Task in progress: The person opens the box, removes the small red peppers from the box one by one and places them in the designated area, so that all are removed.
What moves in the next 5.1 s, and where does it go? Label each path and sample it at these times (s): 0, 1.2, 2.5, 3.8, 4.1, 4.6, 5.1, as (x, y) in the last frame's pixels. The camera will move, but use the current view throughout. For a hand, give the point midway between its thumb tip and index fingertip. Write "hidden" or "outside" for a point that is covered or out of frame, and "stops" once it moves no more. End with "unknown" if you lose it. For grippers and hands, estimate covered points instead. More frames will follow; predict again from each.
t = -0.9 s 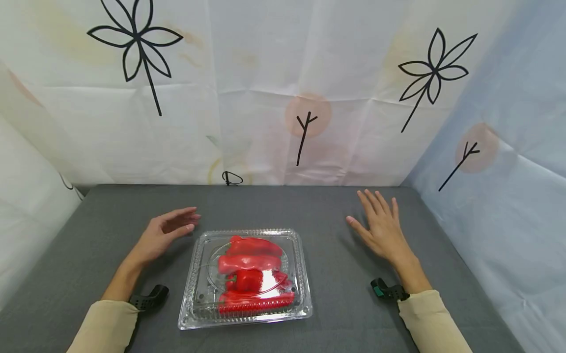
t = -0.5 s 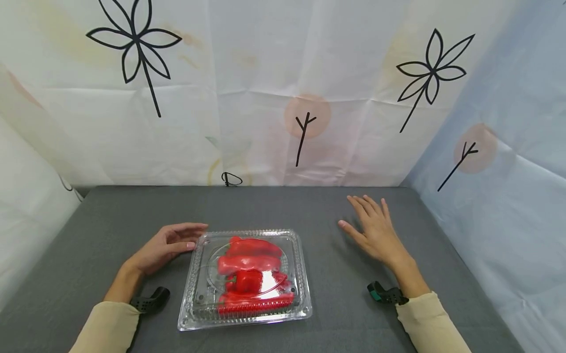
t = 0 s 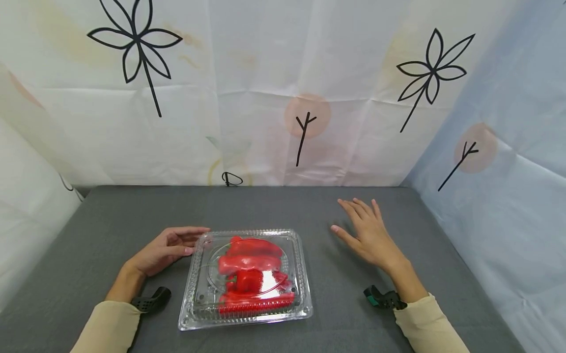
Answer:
clear plastic clamshell box: (247, 276) (247, 275) (243, 266) (243, 263) (243, 260) stops
right hand: (335, 216) (306, 293) (299, 286) (297, 276) (296, 274) (294, 269) (293, 275)

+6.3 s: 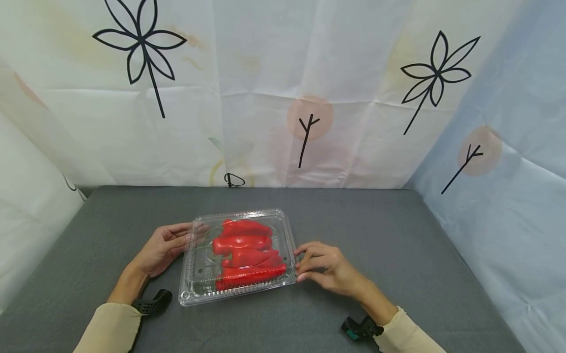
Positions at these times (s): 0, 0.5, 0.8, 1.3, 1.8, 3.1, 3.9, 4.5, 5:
right hand: (296, 282) (293, 274) (293, 273) (293, 272) (291, 275) (290, 266) (290, 267) (291, 272) (294, 276)

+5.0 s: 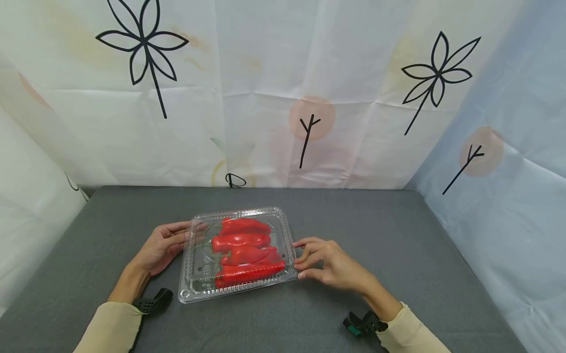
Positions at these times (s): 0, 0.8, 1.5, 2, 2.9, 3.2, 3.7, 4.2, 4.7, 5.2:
clear plastic clamshell box: (238, 253) (238, 252) (238, 253) (240, 257) (244, 264) stops
left hand: (192, 230) (193, 230) (193, 232) (196, 234) (202, 246) (202, 247) (202, 248) (203, 250) stops
right hand: (294, 276) (294, 274) (294, 271) (303, 261) (309, 206) (307, 191) (304, 172) (297, 165) (295, 172) (293, 182)

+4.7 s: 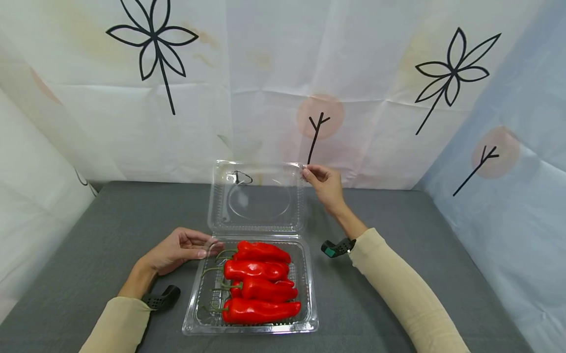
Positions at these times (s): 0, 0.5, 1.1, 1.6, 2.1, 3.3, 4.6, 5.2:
right hand: (303, 170) (301, 181) (297, 190) (295, 191) (298, 190) (278, 250) (257, 301) (257, 305)

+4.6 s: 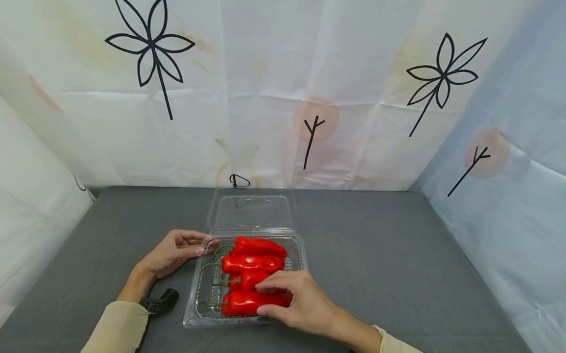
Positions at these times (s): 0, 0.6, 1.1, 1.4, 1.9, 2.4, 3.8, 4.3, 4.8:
small red pepper: (257, 303) (261, 303) (263, 303) (263, 302) (268, 284) (288, 252) (324, 222) stops
right hand: (253, 302) (254, 306) (255, 305) (255, 306) (261, 287) (283, 254) (323, 215) stops

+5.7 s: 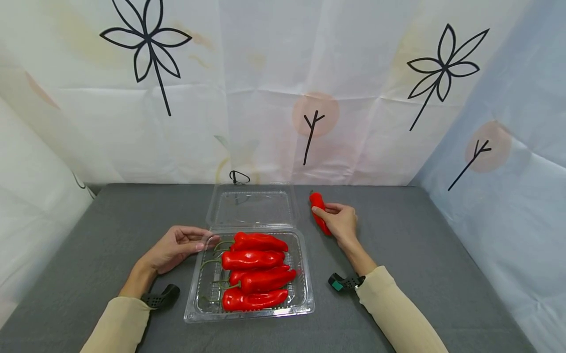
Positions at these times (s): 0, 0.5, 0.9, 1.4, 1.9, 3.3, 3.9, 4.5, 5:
right hand: (318, 208) (318, 209) (317, 210) (318, 210) (317, 210) (324, 204) (302, 214) (273, 248) (267, 273)

